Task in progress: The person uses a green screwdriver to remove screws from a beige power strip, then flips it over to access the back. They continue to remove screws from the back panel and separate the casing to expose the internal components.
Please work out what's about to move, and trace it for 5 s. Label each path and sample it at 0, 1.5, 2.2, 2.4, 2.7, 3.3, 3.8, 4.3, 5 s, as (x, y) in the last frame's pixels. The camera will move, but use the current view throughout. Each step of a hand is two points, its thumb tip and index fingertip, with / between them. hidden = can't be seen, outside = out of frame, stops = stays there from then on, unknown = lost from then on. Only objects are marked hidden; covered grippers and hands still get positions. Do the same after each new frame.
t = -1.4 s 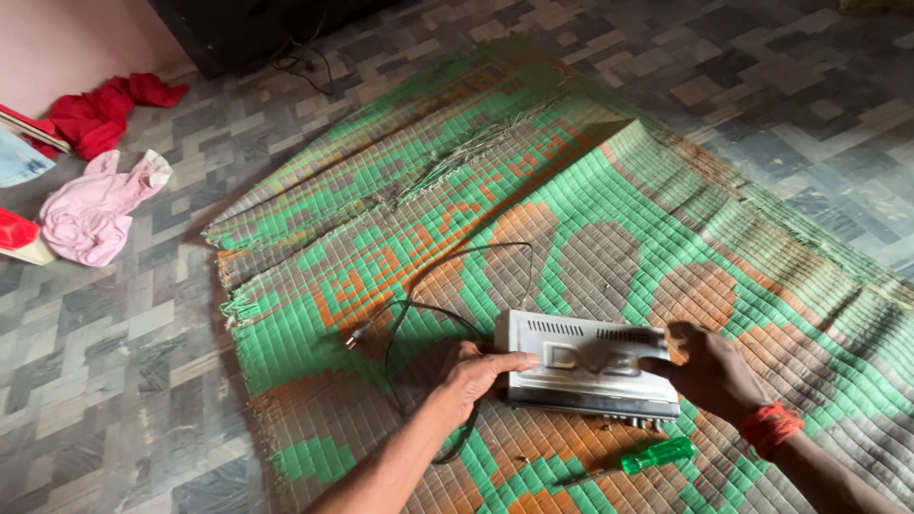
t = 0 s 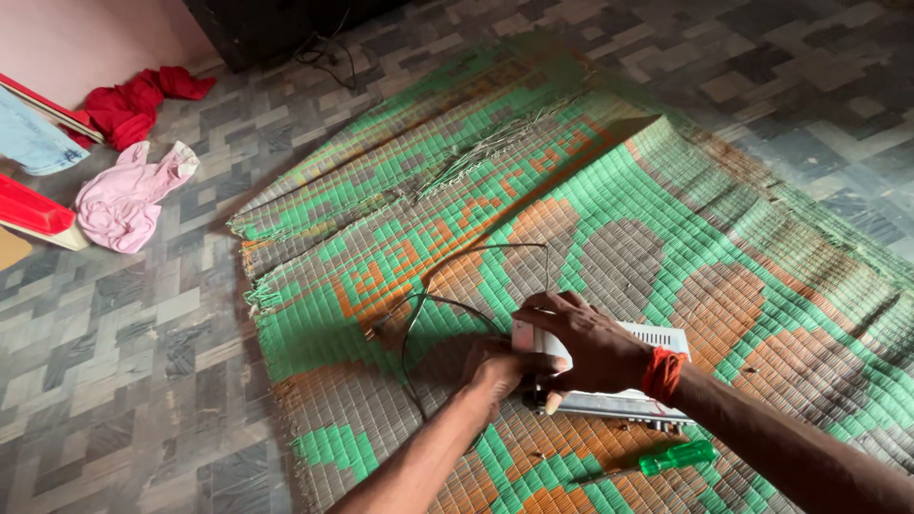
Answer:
left hand: (557, 365)/(542, 363) (558, 395)/(527, 358) (556, 390)/(545, 377) (562, 394)/(546, 379) (563, 378)/(557, 372) (558, 379)/(548, 369) (557, 376)/(547, 363) (556, 371)/(550, 351) (538, 380)/(532, 368)
right hand: (551, 412)/(514, 317) (542, 386)/(507, 353) (525, 374)/(535, 340) (535, 375)/(534, 347) (522, 371)/(536, 340) (514, 370)/(535, 341) (516, 360)/(536, 331) (520, 352)/(539, 326) (586, 312)/(595, 281)

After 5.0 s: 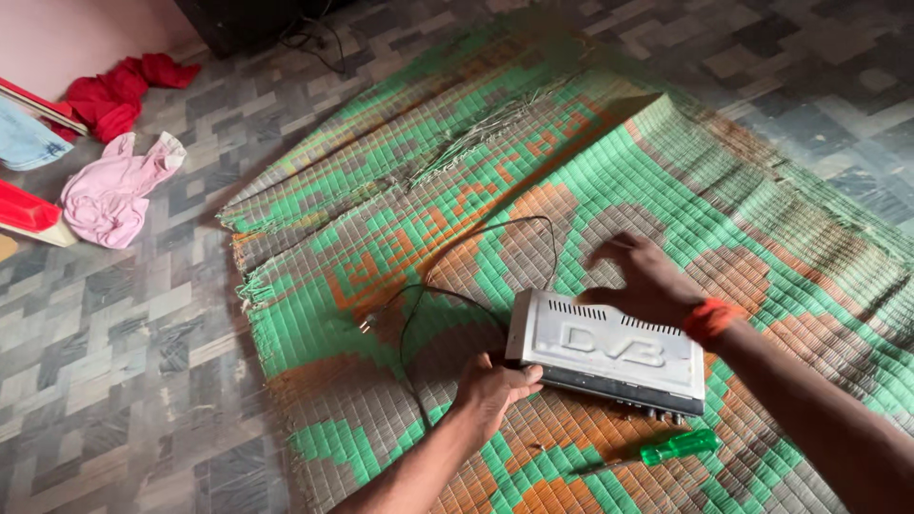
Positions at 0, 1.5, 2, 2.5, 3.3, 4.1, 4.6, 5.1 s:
silver DVB set-top box with power cord: (607, 353) (594, 354) (596, 354) (598, 355) (592, 333) (592, 354) (583, 379) (578, 372)
left hand: (537, 372)/(531, 360) (634, 415)/(626, 295) (656, 392)/(630, 300) (684, 364)/(660, 298) (631, 281)/(645, 277) (697, 325)/(652, 307) (666, 315)/(683, 311) (684, 329)/(654, 313)
right hand: (585, 303)/(594, 270) (690, 331)/(664, 326) (691, 345)/(668, 346) (693, 342)/(676, 330) (657, 353)/(647, 329) (647, 359)/(645, 347) (660, 361)/(662, 344) (657, 353)/(660, 334)

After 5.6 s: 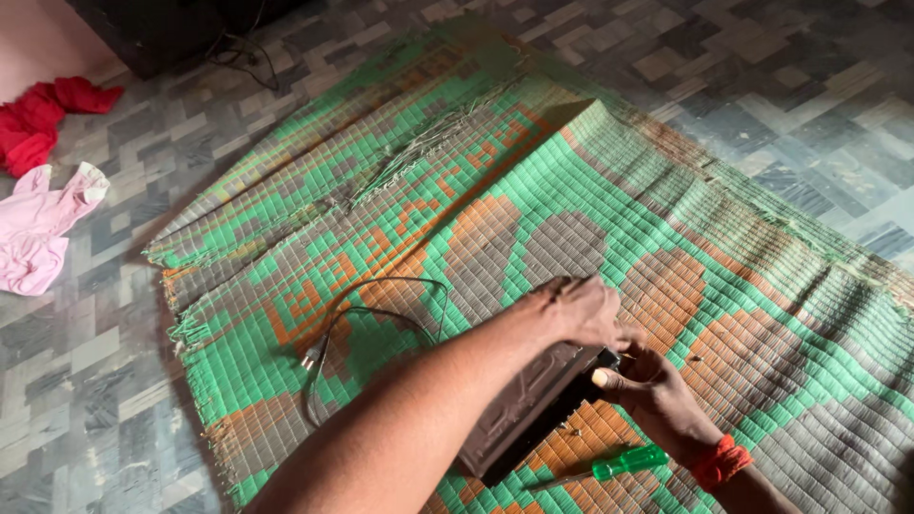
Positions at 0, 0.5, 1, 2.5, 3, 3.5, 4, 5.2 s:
silver DVB set-top box with power cord: (530, 390) (531, 391) (536, 394) (547, 354) (553, 341) (557, 338) (575, 323) (569, 315)
left hand: (628, 345)/(578, 327) (625, 334)/(603, 328) (628, 320)/(613, 317) (568, 280)/(562, 285) (575, 277)/(536, 297) (567, 269)/(521, 268) (574, 278)/(536, 301) (580, 269)/(530, 287)
right hand: (603, 369)/(598, 348) (599, 369)/(588, 344) (602, 366)/(594, 347) (602, 364)/(589, 342) (606, 352)/(591, 339) (601, 365)/(581, 348) (592, 360)/(574, 348) (584, 362)/(566, 351)

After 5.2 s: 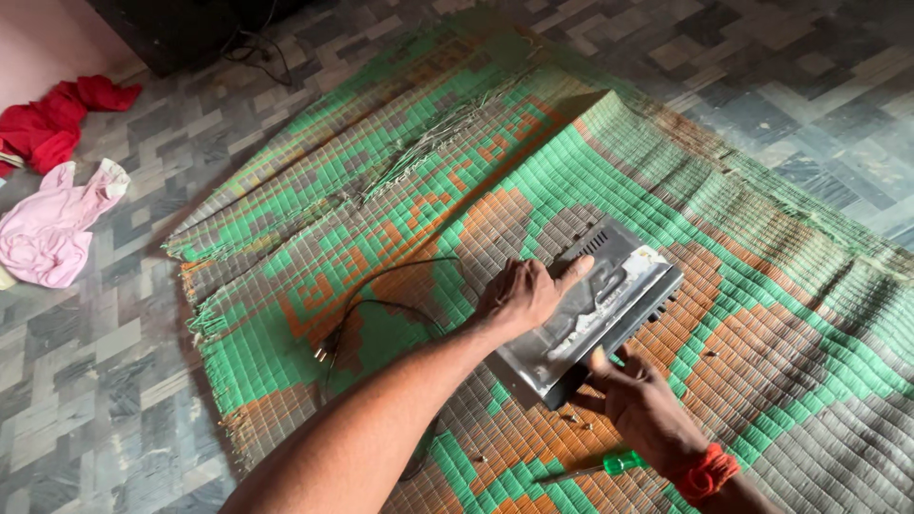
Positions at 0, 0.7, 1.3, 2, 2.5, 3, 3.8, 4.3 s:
silver DVB set-top box with power cord: (580, 313) (588, 316) (587, 321) (604, 315) (607, 303) (593, 290) stops
left hand: (592, 266)/(541, 284) (586, 271)/(555, 289) (598, 311)/(547, 284) (532, 396)/(590, 305) (543, 342)/(595, 295) (562, 296)/(606, 266) (565, 299)/(591, 240) (582, 297)/(592, 226)
right hand: (595, 359)/(577, 348) (581, 372)/(594, 379) (599, 361)/(589, 377) (614, 337)/(591, 346) (635, 313)/(603, 314) (672, 263)/(613, 302) (652, 298)/(649, 236) (625, 284)/(624, 229)

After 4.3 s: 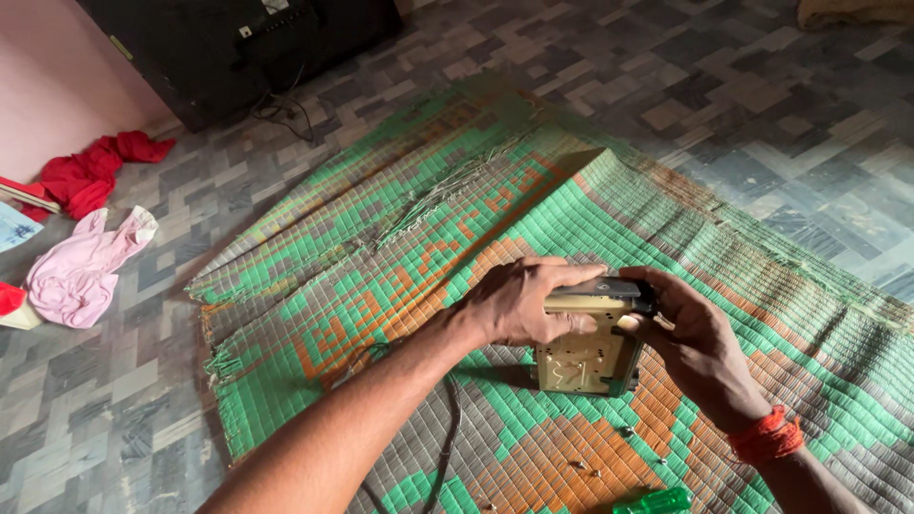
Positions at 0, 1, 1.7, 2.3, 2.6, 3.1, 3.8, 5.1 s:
left hand: (585, 336)/(594, 269) (583, 316)/(601, 274) (581, 312)/(599, 270) (578, 310)/(581, 261) (580, 317)/(583, 263) (596, 300)/(585, 271) (582, 306)/(557, 282) (581, 324)/(576, 293)
right hand: (626, 324)/(623, 272) (622, 320)/(619, 277) (628, 322)/(613, 284) (628, 320)/(606, 284) (622, 318)/(603, 285) (624, 304)/(612, 278) (616, 309)/(614, 274) (613, 333)/(614, 289)

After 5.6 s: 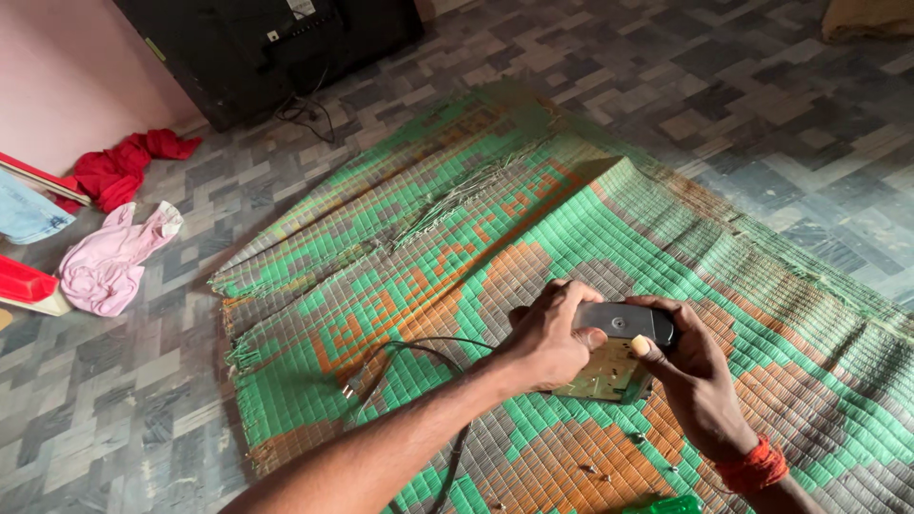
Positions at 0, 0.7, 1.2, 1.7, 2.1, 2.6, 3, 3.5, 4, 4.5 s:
left hand: (597, 336)/(592, 302) (582, 350)/(587, 308) (580, 357)/(586, 304) (603, 340)/(587, 311) (576, 350)/(579, 298) (591, 352)/(576, 319) (577, 361)/(612, 316) (565, 364)/(582, 295) (609, 357)/(596, 312) (607, 362)/(601, 322)
right hand: (638, 342)/(633, 306) (629, 364)/(636, 314) (650, 344)/(646, 306) (634, 351)/(643, 315) (642, 345)/(638, 307) (618, 370)/(626, 314) (622, 369)/(630, 314) (635, 366)/(636, 320) stops

